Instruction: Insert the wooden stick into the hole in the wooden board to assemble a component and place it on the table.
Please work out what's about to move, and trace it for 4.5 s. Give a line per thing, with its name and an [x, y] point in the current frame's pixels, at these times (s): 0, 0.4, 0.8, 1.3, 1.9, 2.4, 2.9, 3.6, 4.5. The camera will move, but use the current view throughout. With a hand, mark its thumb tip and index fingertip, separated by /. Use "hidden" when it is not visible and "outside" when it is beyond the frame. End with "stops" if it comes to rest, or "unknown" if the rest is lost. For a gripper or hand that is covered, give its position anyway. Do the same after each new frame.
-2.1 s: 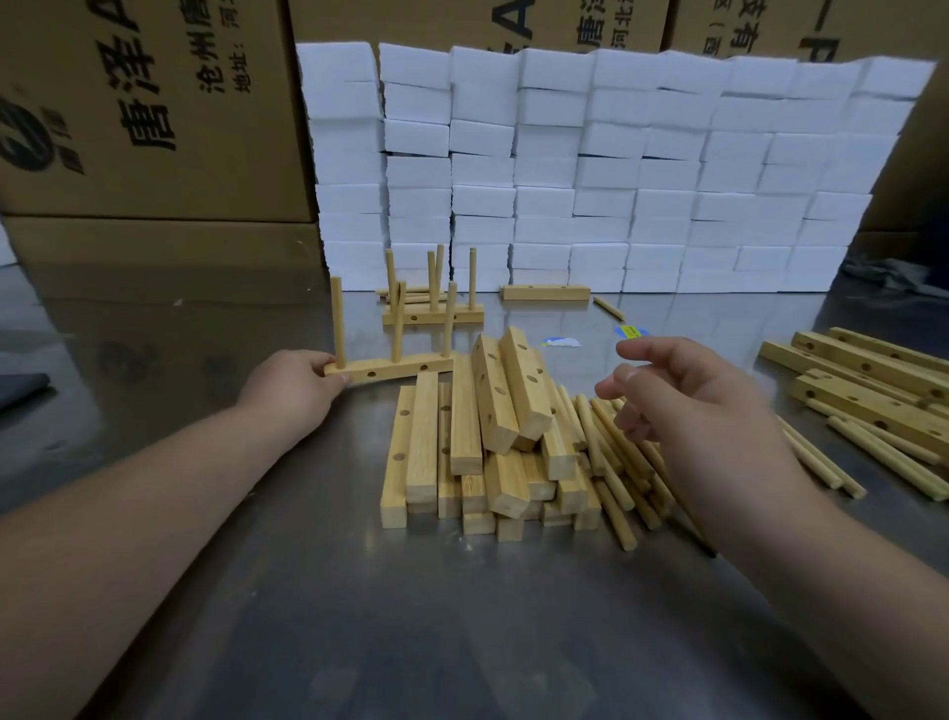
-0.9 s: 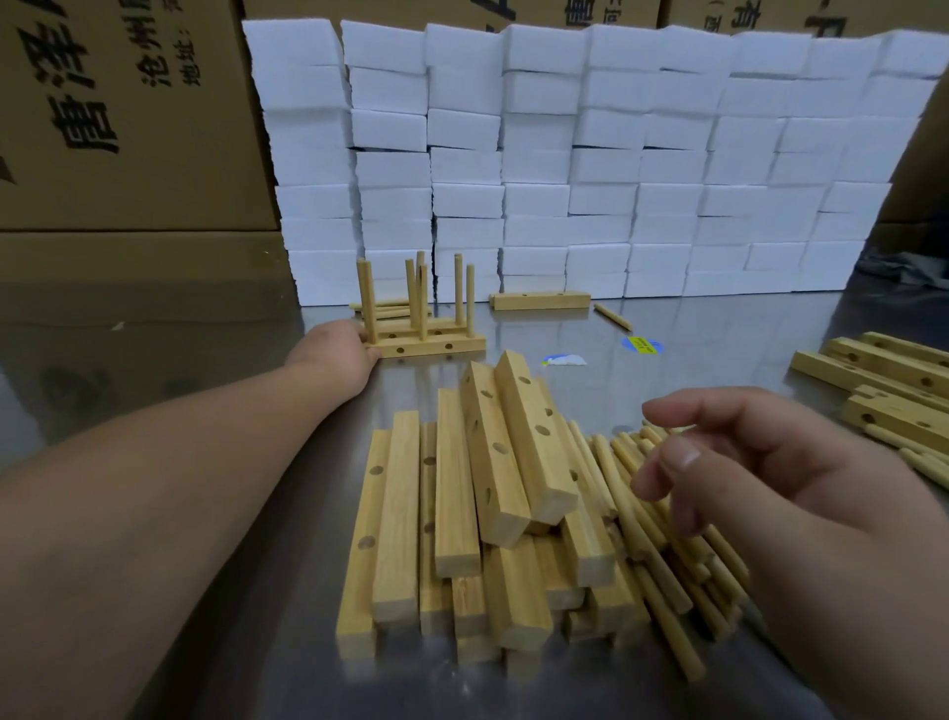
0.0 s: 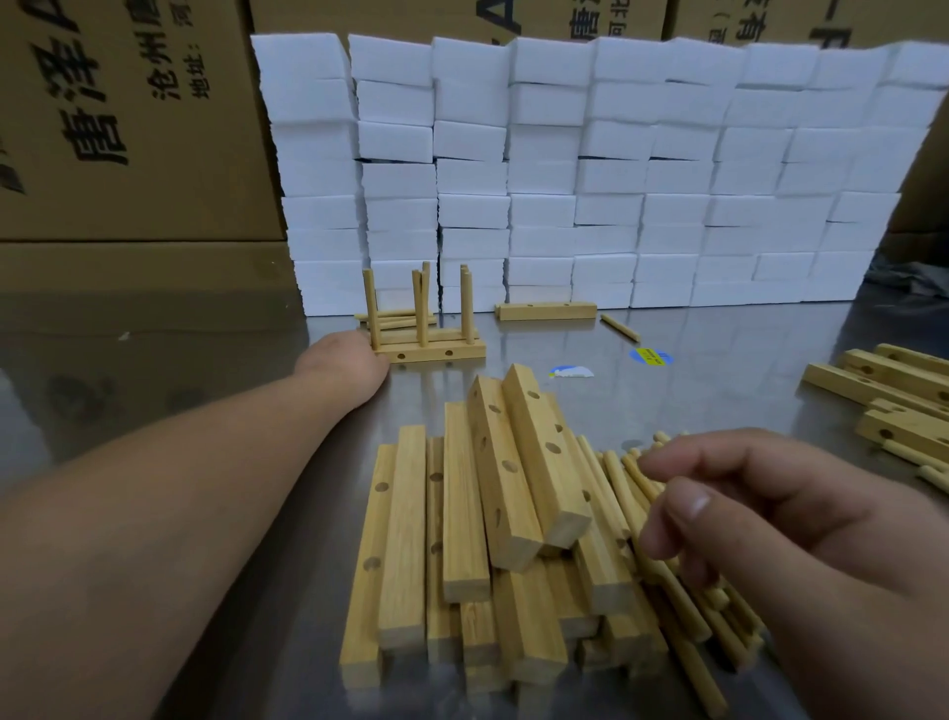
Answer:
wooden board assembled with three pegs: [427, 350] [431, 349] [428, 349] [413, 377] stops
wooden board with drilled holes: [544, 453] [544, 453] [544, 453] [544, 453] [544, 453] [543, 450] [463, 372] [496, 407] [499, 387]
round wooden stick: hidden hidden hidden hidden hidden hidden hidden [619, 447] [586, 488]
left hand: [377, 348]/[372, 356] [380, 347]/[378, 354] [378, 348]/[374, 350] [347, 352]/[354, 370] [453, 418]/[472, 377] [576, 539]/[583, 422] [424, 399]/[432, 367] [443, 430]/[473, 398] [471, 424]/[488, 352]
right hand: [690, 533]/[614, 458] [696, 547]/[603, 464] [687, 552]/[606, 472] [695, 463]/[648, 453] [662, 496]/[610, 442] [665, 502]/[615, 427] [652, 527]/[671, 496] [700, 484]/[632, 489] [638, 546]/[572, 508]

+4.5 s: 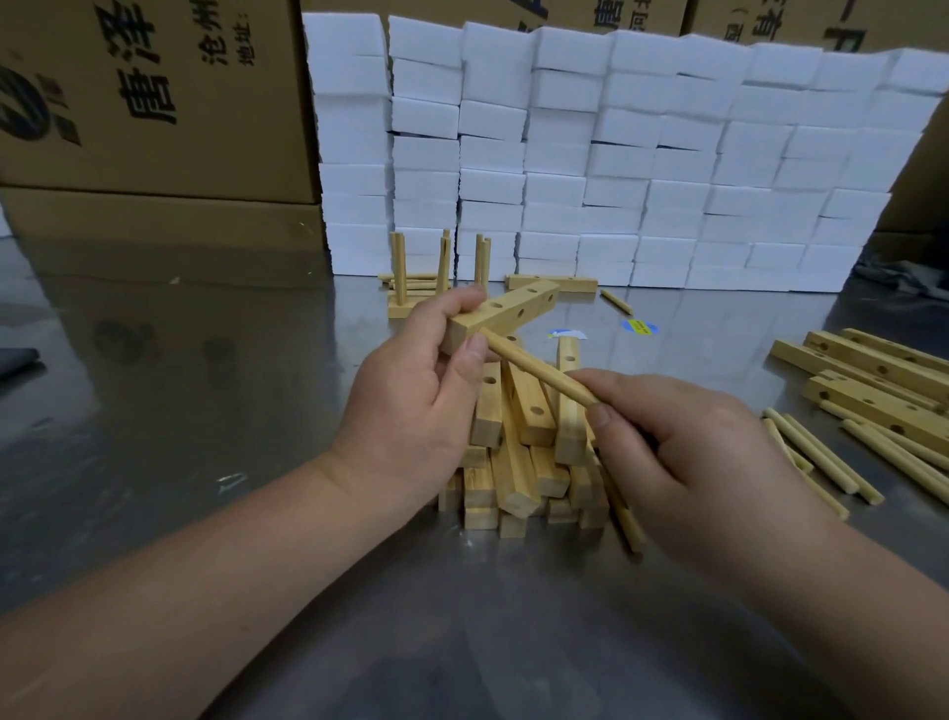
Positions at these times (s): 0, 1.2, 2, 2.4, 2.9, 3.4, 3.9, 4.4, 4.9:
wooden board with drilled holes: [503, 313] [509, 304] [510, 259] [512, 264] [510, 264] [432, 253] [444, 259] [490, 272] [494, 278]
round wooden stick: [556, 377] [563, 385] [577, 376] [569, 388] [568, 390] [508, 341] [524, 372] [524, 420] [526, 429]
round wooden stick: hidden hidden hidden hidden hidden hidden [647, 347] [575, 327] [576, 332]
left hand: [481, 333]/[496, 287] [499, 326]/[495, 280] [480, 304]/[511, 282] [473, 317]/[517, 272] [459, 315]/[498, 283] [392, 304]/[419, 270] [400, 322]/[445, 269] [441, 307]/[482, 262] [442, 307]/[489, 271]
right hand: [585, 408]/[547, 395] [578, 410]/[545, 432] [577, 387]/[575, 407] [582, 405]/[553, 385] [573, 412]/[558, 392] [587, 436]/[571, 386] [688, 348]/[663, 325] [636, 361]/[603, 315] [625, 370]/[598, 313]

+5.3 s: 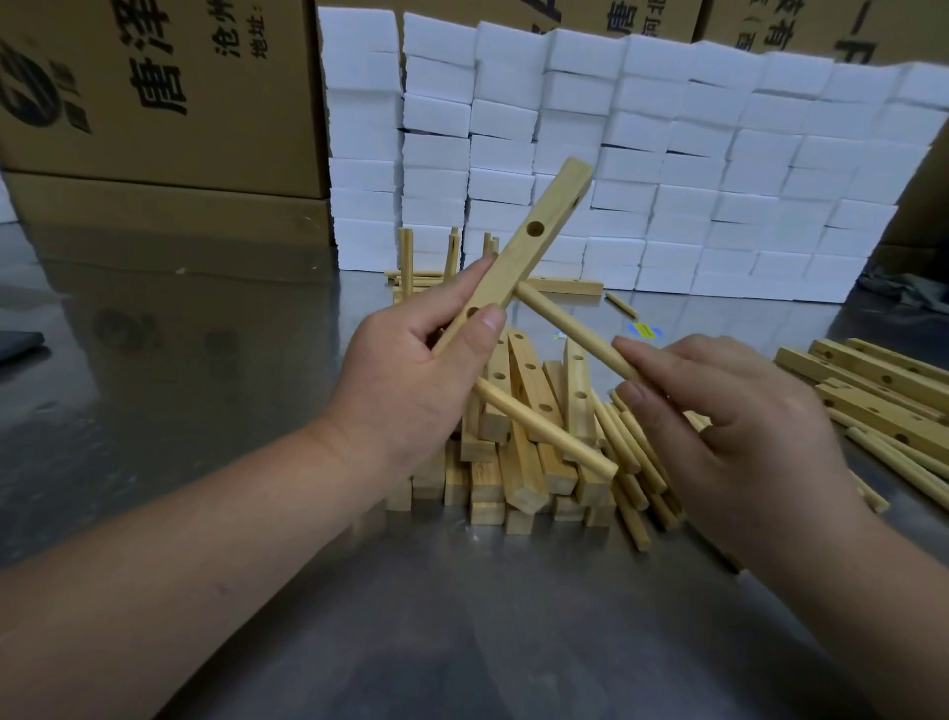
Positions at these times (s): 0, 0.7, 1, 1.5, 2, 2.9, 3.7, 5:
wooden board with drilled holes: [509, 267] [509, 277] [508, 276] [479, 272] [491, 287] [505, 301] [510, 303] [520, 307]
round wooden stick: [546, 428] [520, 447] [520, 450] [511, 417] [519, 439] [519, 445] [513, 452] [533, 460]
round wooden stick: [586, 337] [574, 352] [573, 348] [557, 325] [568, 349] [579, 360] [578, 372] [594, 374]
round wooden stick: hidden hidden hidden hidden hidden [621, 316] [639, 305] [645, 309]
left hand: [494, 303]/[516, 250] [495, 313]/[504, 232] [490, 316]/[494, 232] [460, 297]/[476, 251] [480, 314]/[504, 265] [484, 321]/[515, 282] [488, 328]/[518, 278] [517, 337]/[543, 293]
right hand: [623, 379]/[601, 344] [599, 398]/[567, 362] [637, 393]/[580, 411] [651, 409]/[614, 390] [595, 436]/[573, 398] [671, 344]/[625, 322] [695, 334]/[650, 310] [675, 346]/[646, 337]

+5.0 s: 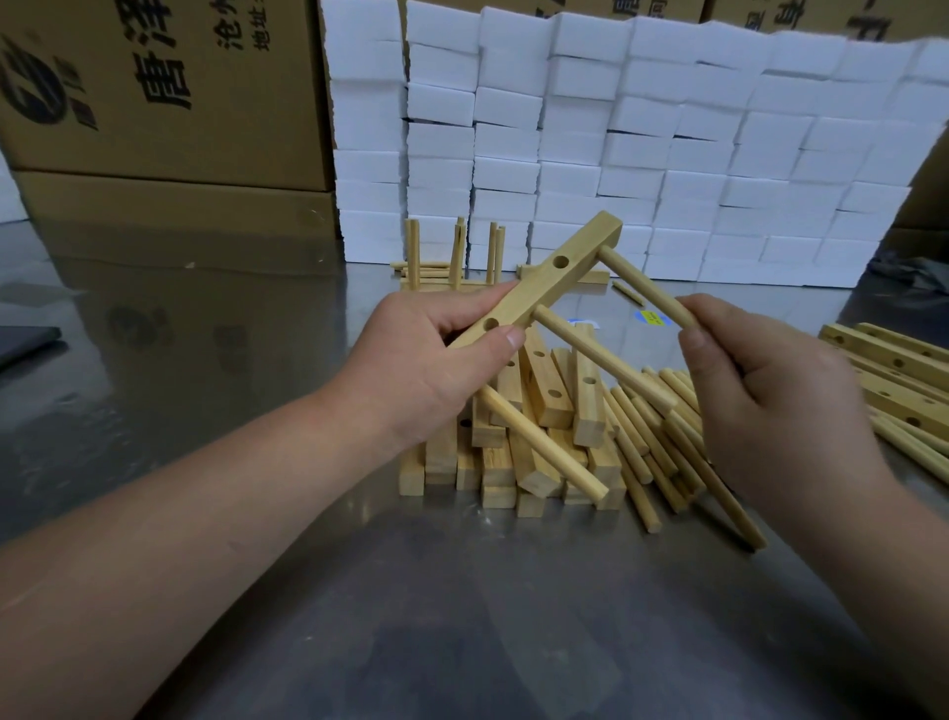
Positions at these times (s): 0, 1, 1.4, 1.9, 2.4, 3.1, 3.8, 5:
wooden board with drilled holes: [529, 292] [509, 277] [527, 327] [568, 325] [577, 319] [391, 294] [403, 335] [466, 294]
round wooden stick: [544, 444] [526, 388] [414, 242] [476, 206] [493, 206] [328, 237] [343, 287] [420, 255]
round wooden stick: [603, 358] [589, 316] [545, 236] [585, 227] [594, 229] [395, 241] [403, 288] [462, 258]
round wooden stick: [654, 294] [655, 260] [653, 212] [695, 234] [698, 239] [445, 229] [458, 279] [504, 255]
left hand: [527, 323]/[553, 278] [488, 285]/[519, 265] [480, 309]/[507, 348] [446, 267]/[498, 308] [476, 307]/[479, 273] [331, 298]/[317, 285] [344, 339]/[327, 326] [407, 296]/[397, 304]
right hand: [684, 330]/[654, 322] [756, 278]/[696, 278] [636, 358]/[652, 255] [645, 339]/[646, 330] [658, 326]/[657, 312] [668, 331]/[649, 321] [652, 341]/[628, 346] [651, 358]/[624, 369]

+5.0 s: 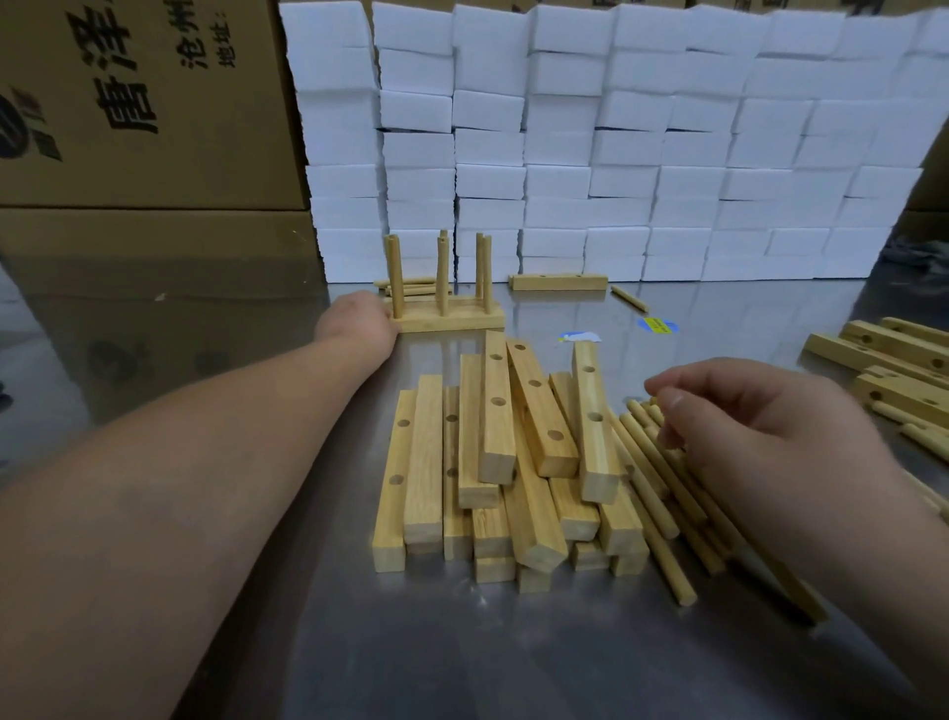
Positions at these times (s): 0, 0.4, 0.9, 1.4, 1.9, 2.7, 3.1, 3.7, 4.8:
wooden board with drilled holes: [446, 321] [435, 341] stops
wooden board with drilled holes: [498, 404] [498, 404] [498, 404] [480, 402] [470, 397] [450, 350] [478, 338] [477, 322] [487, 296]
round wooden stick: hidden hidden hidden hidden hidden [695, 337] [562, 413] [532, 444] [551, 498]
left hand: [390, 318]/[381, 327] [360, 323]/[366, 342] [478, 464]/[516, 383] [525, 452]/[508, 377] [490, 430]/[475, 397] [453, 386]/[469, 338] [437, 382]/[445, 318] [436, 370]/[472, 327] [455, 367]/[519, 397]
right hand: [669, 391]/[636, 404] [659, 430]/[618, 428] [654, 445]/[596, 413] [610, 464]/[609, 412] [622, 472]/[628, 464] [739, 338]/[700, 332] [603, 446]/[541, 406] [580, 480]/[528, 428] [579, 526]/[514, 461]

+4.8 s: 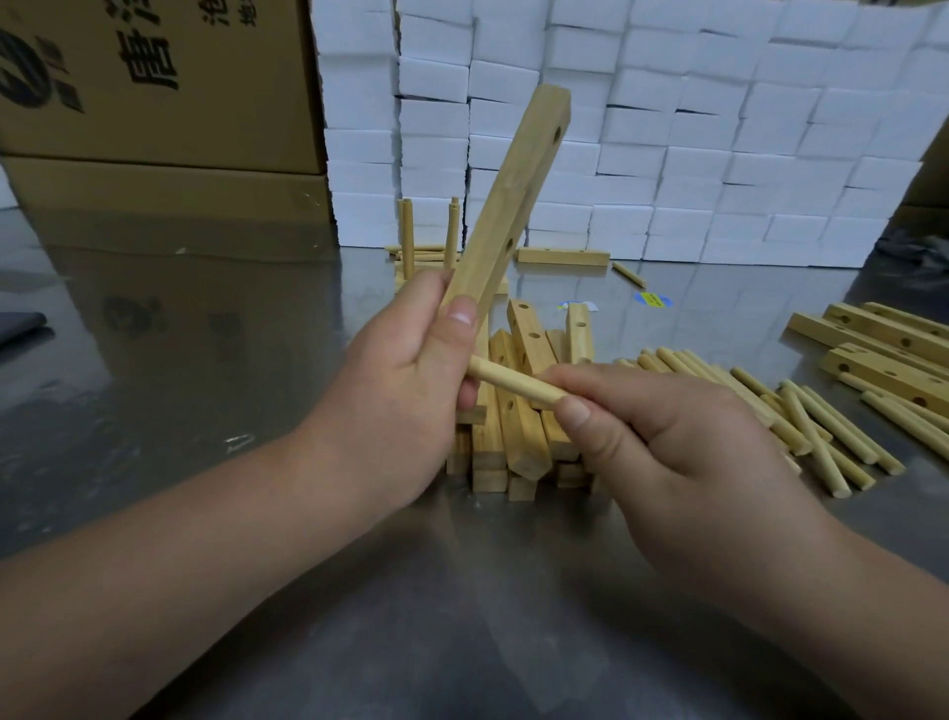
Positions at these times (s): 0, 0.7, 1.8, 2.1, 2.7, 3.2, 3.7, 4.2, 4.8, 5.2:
wooden board with drilled holes: [497, 230] [396, 233] [505, 274] [508, 275] [507, 282] [513, 279] [526, 273] [530, 262] [475, 280] [477, 284]
round wooden stick: [538, 390] [485, 335] [527, 430] [539, 433] [548, 441] [546, 453] [552, 462] [571, 442] [519, 423] [511, 429]
round wooden stick: hidden hidden [576, 327] [580, 325] [582, 329] [586, 333] [591, 336] [624, 328] [558, 328] [554, 340]
left hand: [467, 292]/[518, 315] [378, 266]/[418, 296] [459, 317]/[507, 344] [473, 311]/[517, 259] [486, 330]/[528, 267] [501, 323]/[524, 246] [509, 331]/[535, 244] [529, 330]/[555, 215] [459, 315]/[487, 306] [465, 318]/[492, 299]
right hand: [559, 408]/[511, 365] [692, 358]/[666, 370] [609, 341]/[580, 345] [618, 336]/[582, 347] [616, 334]/[580, 335] [598, 354]/[570, 356] [609, 338]/[579, 384] [667, 282]/[585, 325] [669, 400]/[680, 410] [680, 477]/[711, 452]

